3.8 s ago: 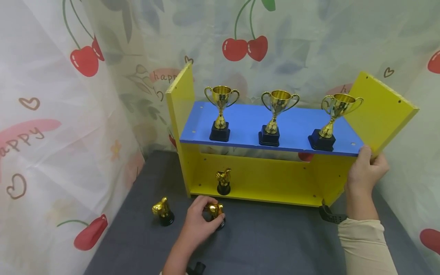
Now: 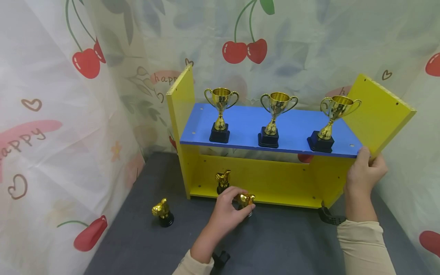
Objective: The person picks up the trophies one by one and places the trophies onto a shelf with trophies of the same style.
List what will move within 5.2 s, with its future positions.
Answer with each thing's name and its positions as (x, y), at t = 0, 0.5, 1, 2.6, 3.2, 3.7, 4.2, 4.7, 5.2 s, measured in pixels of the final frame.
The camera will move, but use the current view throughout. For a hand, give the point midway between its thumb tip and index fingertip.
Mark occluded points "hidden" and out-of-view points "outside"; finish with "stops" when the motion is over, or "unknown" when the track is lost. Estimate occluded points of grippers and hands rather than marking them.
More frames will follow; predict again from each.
small gold thumbs-up trophy: (246, 202) (250, 198) (254, 193) (258, 184) stops
left hand: (251, 198) (255, 195) (258, 189) (263, 181) stops

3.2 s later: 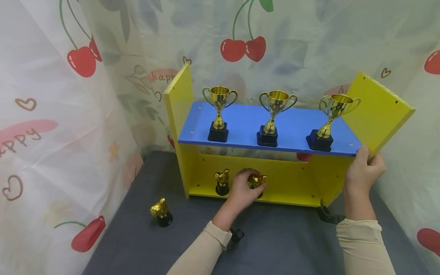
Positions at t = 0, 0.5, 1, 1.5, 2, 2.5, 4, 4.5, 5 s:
left hand: (262, 179) (262, 178) (262, 177) (261, 177) (261, 178) (261, 178) (257, 184) (254, 188) (251, 189)

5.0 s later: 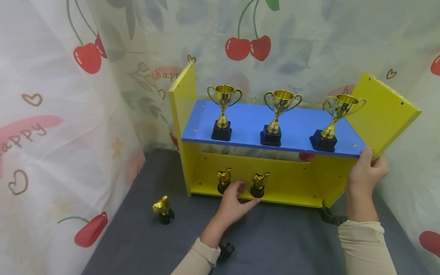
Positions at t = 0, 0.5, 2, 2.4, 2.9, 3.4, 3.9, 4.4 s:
left hand: (253, 189) (251, 191) (212, 185) (200, 182) (182, 182) (173, 187) (170, 192) (171, 192)

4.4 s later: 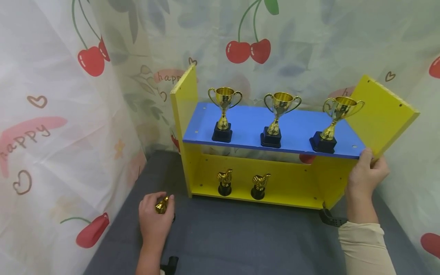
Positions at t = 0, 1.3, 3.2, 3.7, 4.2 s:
small gold thumbs-up trophy: (163, 208) (163, 208) (164, 209) (168, 209) (173, 209)
left hand: (172, 193) (172, 197) (173, 198) (178, 199) (182, 199)

